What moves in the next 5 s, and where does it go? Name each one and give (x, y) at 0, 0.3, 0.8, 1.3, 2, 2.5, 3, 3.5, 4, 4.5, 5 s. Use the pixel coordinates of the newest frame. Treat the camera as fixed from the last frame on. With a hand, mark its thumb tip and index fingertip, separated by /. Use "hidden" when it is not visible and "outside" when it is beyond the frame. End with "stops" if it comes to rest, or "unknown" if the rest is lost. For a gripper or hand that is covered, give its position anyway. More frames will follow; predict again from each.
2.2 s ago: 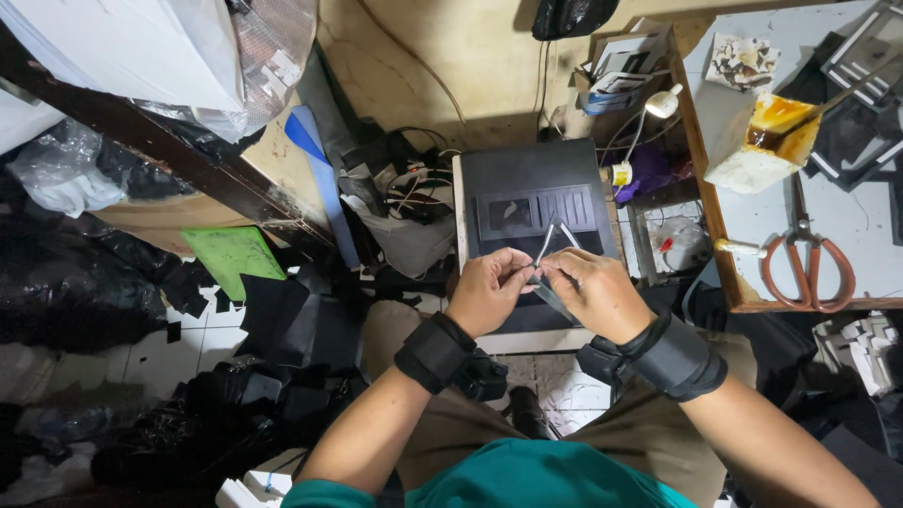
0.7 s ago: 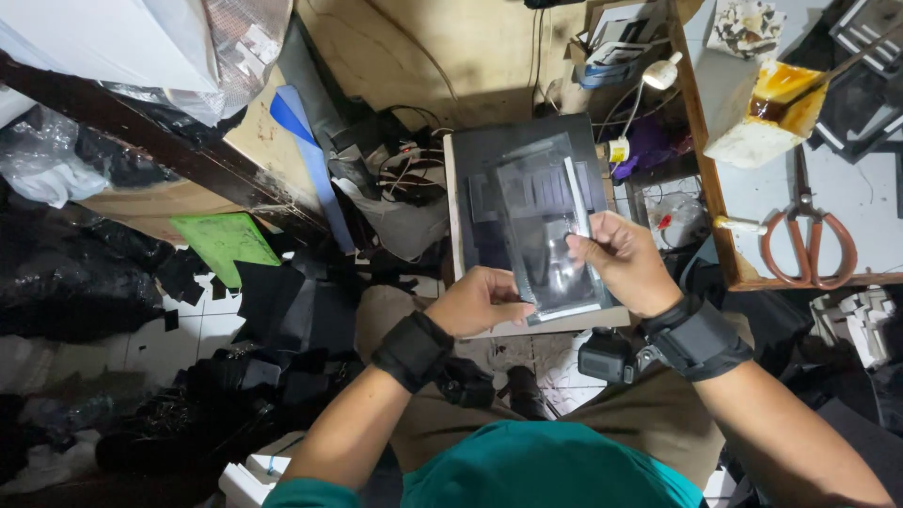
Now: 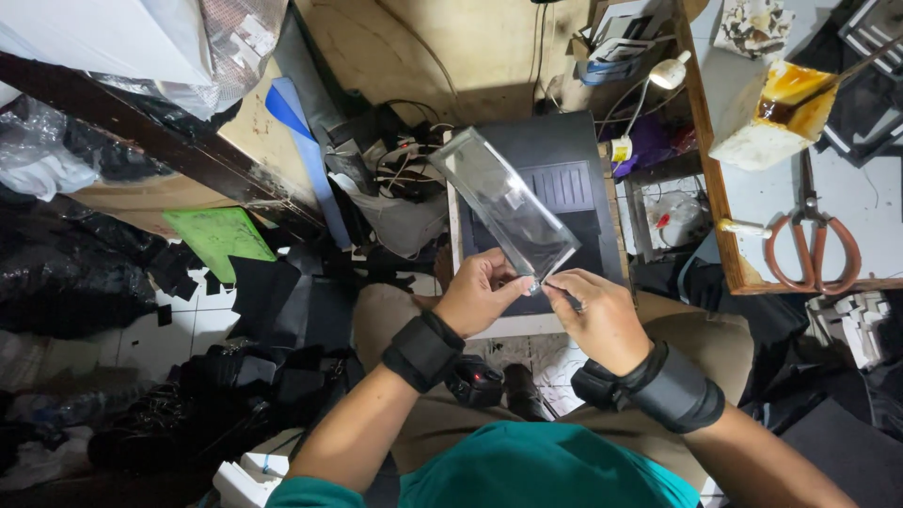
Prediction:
clear plastic window pocket with black border: (504, 206) (507, 202) (510, 211) (510, 213) (499, 214) (503, 215) (515, 217) (538, 207) (525, 231) stops
left hand: (530, 279)/(523, 279) (525, 283)/(517, 285) (527, 283)/(523, 284) (531, 284)/(526, 285) (526, 283)/(519, 282) (528, 285)/(523, 283) (525, 280)/(518, 279) (500, 259)/(500, 254) (546, 285)/(525, 276) (546, 286)/(532, 282) (545, 287)/(531, 284)
right hand: (545, 289)/(544, 286) (546, 291)/(546, 292) (550, 293)/(549, 296) (550, 287)/(549, 287) (553, 286)/(548, 282) (549, 289)/(551, 284) (561, 295)/(562, 293) (596, 298)/(585, 312) (570, 278)/(568, 261) (567, 288)/(565, 287) (571, 291)/(569, 292)

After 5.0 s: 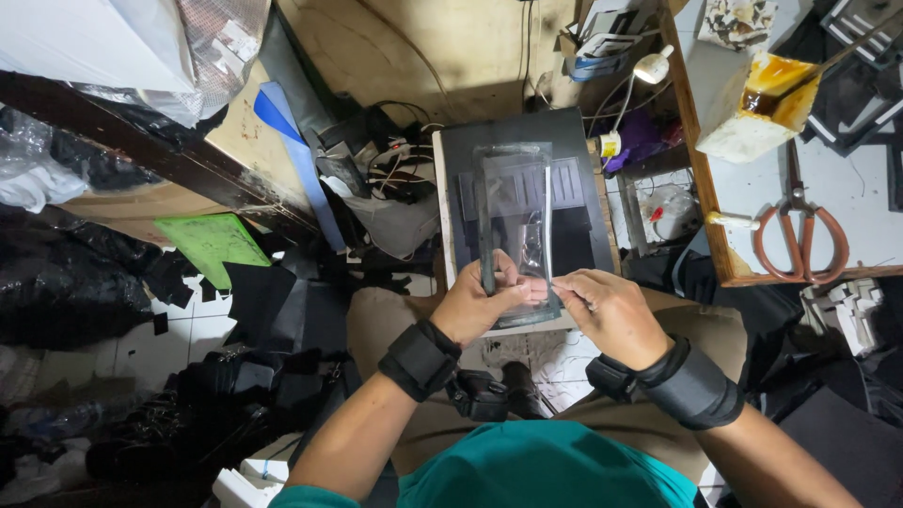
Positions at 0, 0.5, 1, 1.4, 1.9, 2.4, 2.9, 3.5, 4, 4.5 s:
clear plastic window pocket with black border: (516, 236) (513, 237) (512, 237) (512, 238) (512, 239) (515, 239) (510, 246) (465, 224) (481, 214) (486, 228)
long white tape backing strip: (549, 226) (545, 227) (543, 228) (543, 229) (543, 230) (545, 230) (574, 230) hidden hidden hidden
left hand: (533, 286)/(518, 284) (530, 288)/(517, 283) (534, 284)/(520, 283) (530, 285)/(516, 284) (529, 287)/(513, 286) (528, 288)/(514, 286) (494, 288)/(484, 285) (481, 266)/(469, 259) (501, 256)/(491, 257) (505, 262)/(490, 262)
right hand: (559, 289)/(557, 290) (559, 293)/(555, 290) (553, 294)/(551, 292) (554, 292)/(551, 290) (554, 293)/(552, 290) (555, 294)/(559, 298) (630, 259)/(633, 256) (606, 348)/(613, 329) (604, 360)/(621, 386) (593, 341)/(593, 327)

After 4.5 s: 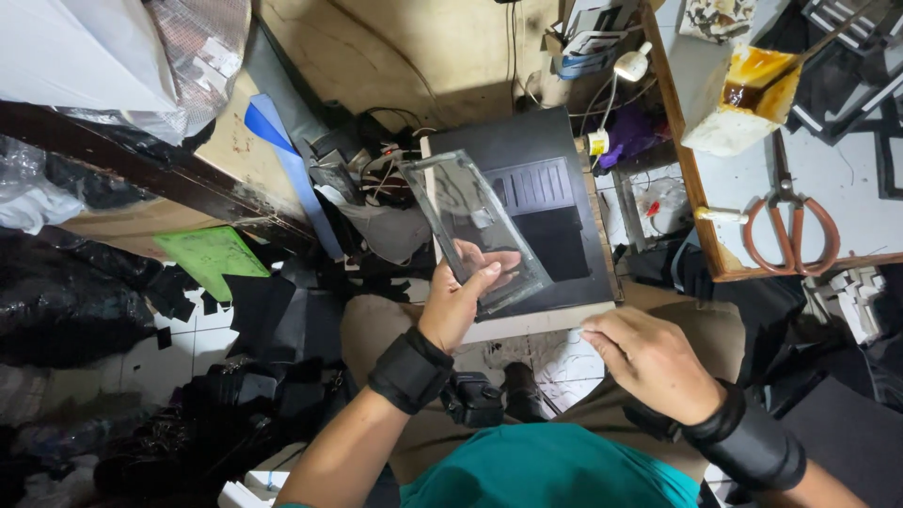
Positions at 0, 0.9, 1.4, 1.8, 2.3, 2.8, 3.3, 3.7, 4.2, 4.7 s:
clear plastic window pocket with black border: (476, 234) (538, 266) (522, 292) (522, 277) (520, 274) (522, 274) (516, 275) (516, 279) stops
left hand: (496, 267)/(480, 268) (445, 263)/(428, 235) (449, 300)/(441, 319) (457, 281)/(451, 292) (457, 271)/(449, 285) (460, 272)/(454, 286) (456, 275)/(448, 287) stops
right hand: (585, 343)/(585, 329) (633, 291)/(628, 284) (599, 299)/(602, 294) (599, 278)/(604, 256) (593, 272)/(593, 256) (594, 273)/(593, 257) (584, 273)/(585, 258) (580, 271)/(580, 251) (583, 271)/(576, 254) (584, 286)/(573, 258)

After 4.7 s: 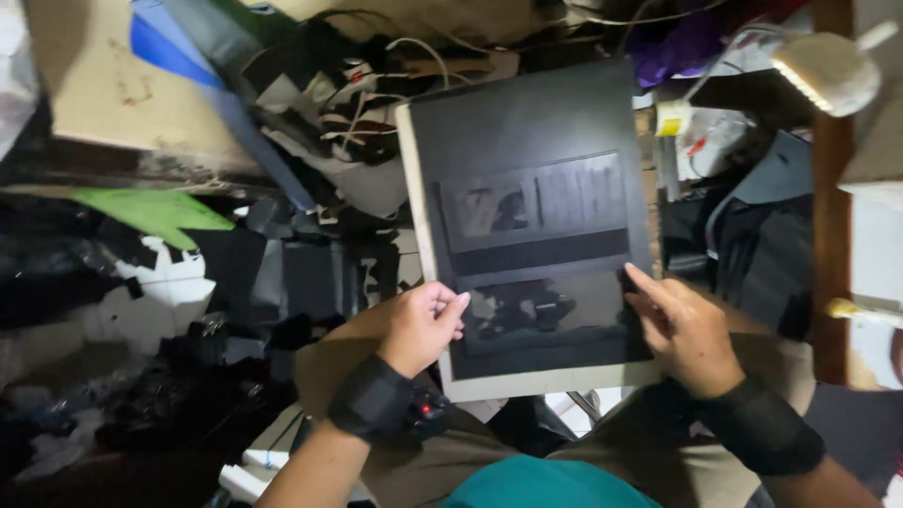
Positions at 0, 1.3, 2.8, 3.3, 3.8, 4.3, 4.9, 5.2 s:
left hand: (467, 299)/(460, 309) (477, 299)/(468, 285) (479, 340)/(467, 284) (510, 348)/(523, 328) (513, 365)/(540, 338) (489, 374)/(515, 342) (582, 351)/(607, 324) (584, 361)/(605, 325)
right hand: (638, 307)/(627, 270) (640, 297)/(633, 262) (633, 329)/(628, 263) (606, 341)/(587, 312) (579, 362)/(563, 345) (635, 355)/(613, 328) (659, 333)/(632, 299) (657, 301)/(633, 261)

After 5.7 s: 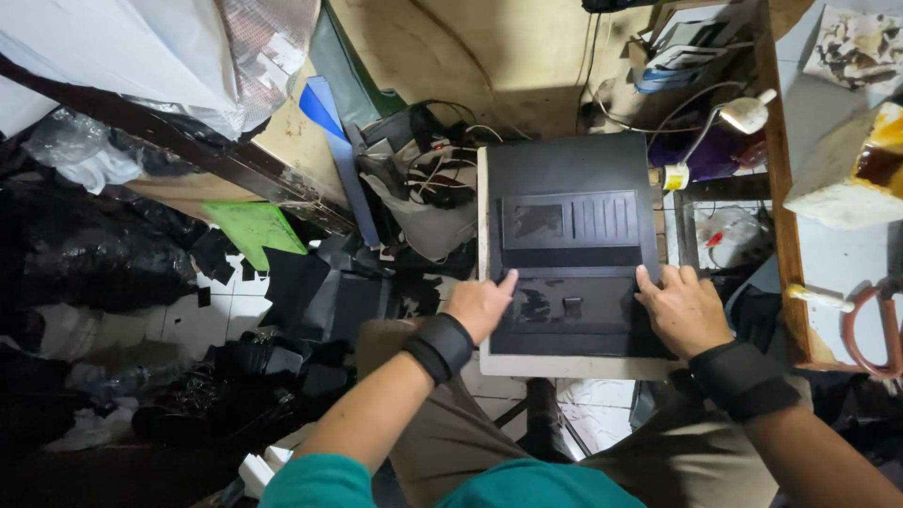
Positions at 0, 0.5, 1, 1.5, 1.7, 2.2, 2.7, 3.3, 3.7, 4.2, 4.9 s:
clear plastic window pocket with black border: (574, 301) (574, 301) (574, 301) (574, 301) (574, 301) (574, 301) (574, 301) (574, 301) (571, 295) (472, 312) hidden
black leather panel with card slots: (571, 247) (571, 247) (571, 247) (571, 247) (571, 247) (571, 247) (571, 247) (571, 247) (564, 247) (470, 277) (128, 280)
left hand: (508, 304)/(518, 274) (512, 314)/(506, 269) (510, 327)/(518, 284) (532, 354)/(545, 330) (517, 356)/(531, 328) (511, 347)/(513, 321) (518, 326)/(518, 297) (507, 297)/(494, 271) (522, 289)/(501, 278) (415, 269)/(408, 249) (32, 270)/outside
right hand: (647, 297)/(637, 272) (636, 310)/(634, 268) (628, 324)/(618, 275) (613, 348)/(587, 332) (644, 351)/(614, 330) (655, 348)/(635, 327) (655, 327)/(633, 294) (656, 310)/(641, 284) (648, 307)/(643, 280) (645, 292)/(639, 270) (622, 300)/(627, 273)

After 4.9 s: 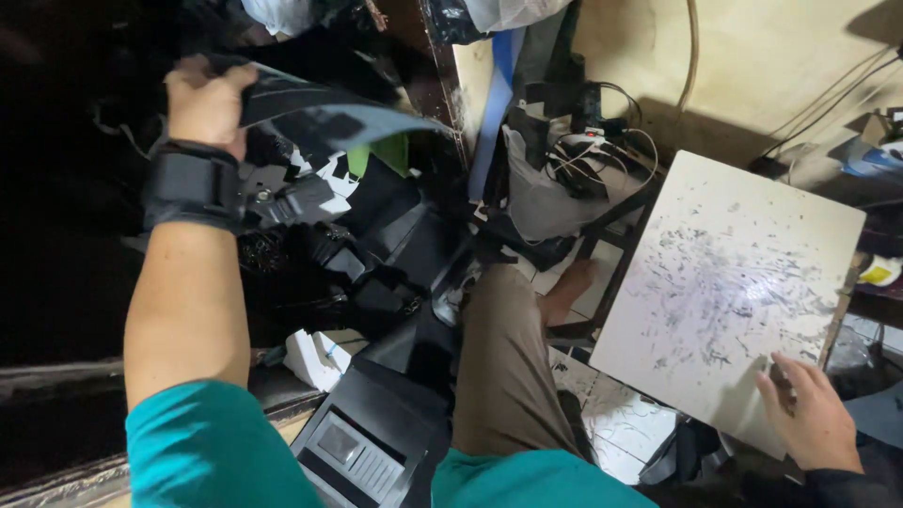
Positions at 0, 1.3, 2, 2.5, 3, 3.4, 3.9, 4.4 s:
left hand: (254, 64)/(222, 57) (542, 226)/(538, 197) (654, 292)/(655, 261) (632, 311)/(640, 272) (646, 331)/(644, 290) (636, 320)/(630, 271) (638, 316)/(631, 268) (671, 342)/(647, 293)
right hand: (759, 378)/(773, 355) (772, 424)/(777, 401) outside/(886, 504) outside (718, 506)/(717, 501) (719, 478)/(709, 465) (717, 465)/(715, 453) (742, 504)/(744, 503)

